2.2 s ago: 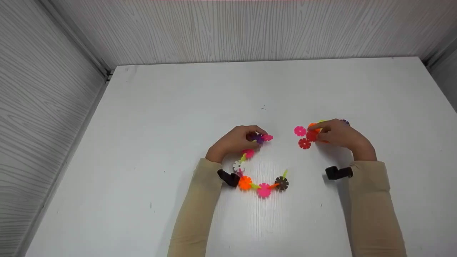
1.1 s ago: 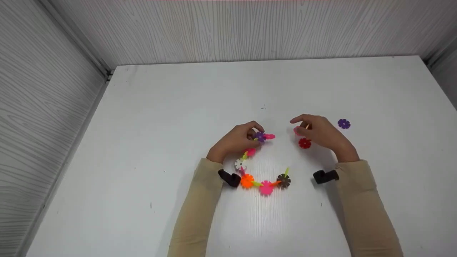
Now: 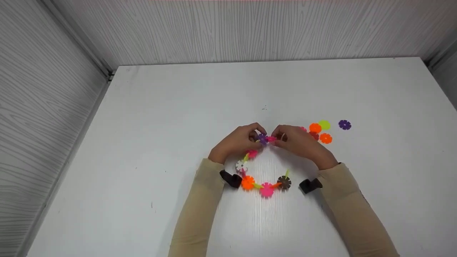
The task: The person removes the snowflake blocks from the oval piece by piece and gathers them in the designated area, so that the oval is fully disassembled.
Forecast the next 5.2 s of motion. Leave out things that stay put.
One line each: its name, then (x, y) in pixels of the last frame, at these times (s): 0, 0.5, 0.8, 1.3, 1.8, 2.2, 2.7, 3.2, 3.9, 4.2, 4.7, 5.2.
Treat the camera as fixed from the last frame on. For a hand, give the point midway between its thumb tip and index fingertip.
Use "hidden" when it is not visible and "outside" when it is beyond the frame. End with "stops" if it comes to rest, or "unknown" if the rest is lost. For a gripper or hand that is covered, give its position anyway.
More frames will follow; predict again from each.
chain of snowflake blocks: (248, 181) (248, 182) (248, 182) (248, 182) (248, 181) (248, 181) (247, 181) (247, 181) (248, 181) (249, 180) (250, 180) (241, 169)
pink snowflake block: (272, 139) (273, 140) (271, 139) (273, 138) (279, 136) (283, 133) (289, 134) stops
purple snowflake block: (263, 139) (264, 140) (263, 140) (263, 138) (262, 138) (262, 138) (261, 138) (262, 138) (264, 137) (267, 137) (269, 138) (274, 134)
right hand: (270, 138) (268, 139) (268, 138) (269, 137) (275, 133) (282, 128) (288, 130) (289, 131) (284, 126) (273, 132) (266, 136) (270, 132)

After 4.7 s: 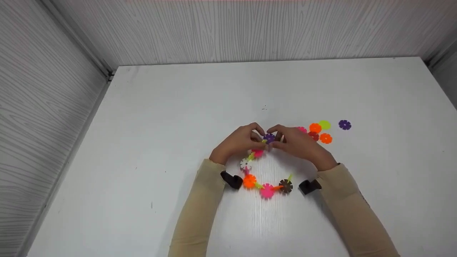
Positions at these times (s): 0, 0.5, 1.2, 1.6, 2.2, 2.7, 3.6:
chain of snowflake blocks: (250, 181) (241, 170) (239, 167) (239, 168) (239, 167) (244, 169) (243, 168)
purple snowflake block: (269, 138) (274, 134) (278, 131) (285, 132) (291, 144) (290, 149) (291, 151)
neon yellow snowflake block: (264, 143) (266, 136) (264, 134) (263, 137) (263, 137) (266, 135) (273, 139)
pink snowflake block: (258, 153) hidden hidden (256, 141) (256, 142) (259, 141) (265, 143)
right hand: (266, 136) (270, 133) (274, 130) (281, 130) (288, 141) (287, 144) (272, 135)

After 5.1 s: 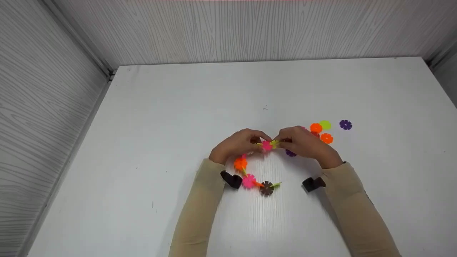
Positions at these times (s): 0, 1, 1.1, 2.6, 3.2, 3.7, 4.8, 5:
left hand: (265, 144) (264, 142) (261, 141) (259, 138) stops
right hand: (272, 142) (272, 141) (274, 138) (277, 133) (276, 134) (275, 131) (264, 140) (265, 140)

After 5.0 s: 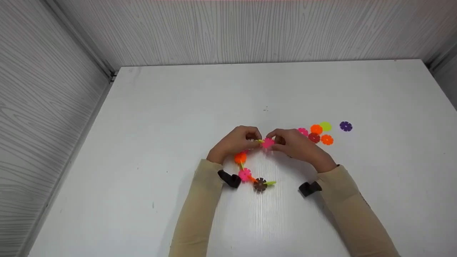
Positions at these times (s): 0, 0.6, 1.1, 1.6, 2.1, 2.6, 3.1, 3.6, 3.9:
pink snowflake block: (268, 143) (273, 139) (288, 138) (297, 143) (304, 152) (307, 155) stops
right hand: (265, 141) (269, 136) (286, 133) (295, 136) (301, 145) (304, 149) (303, 150) (301, 138) (292, 129)

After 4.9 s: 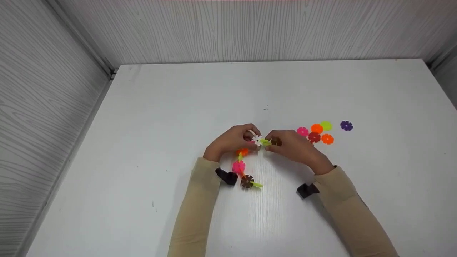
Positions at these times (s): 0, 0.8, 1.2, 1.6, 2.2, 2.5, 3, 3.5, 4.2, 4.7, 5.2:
neon yellow snowflake block: (265, 142) (267, 142) (269, 141) (280, 139) (297, 138) (305, 139) (317, 143) (323, 146) stops
right hand: (262, 143) (264, 142) (265, 139) (274, 136) (295, 133) (304, 133) (315, 137) (320, 141) (316, 131) (286, 129) (265, 143)

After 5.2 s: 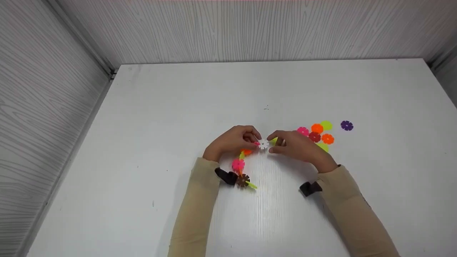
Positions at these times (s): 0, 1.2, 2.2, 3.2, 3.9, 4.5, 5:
white snowflake block: (264, 145) (266, 142) (290, 129) (333, 122) (344, 126) (341, 131) (339, 132)
right hand: (265, 143) (262, 141) (286, 124) (331, 116) (342, 121) (338, 125) (338, 125)

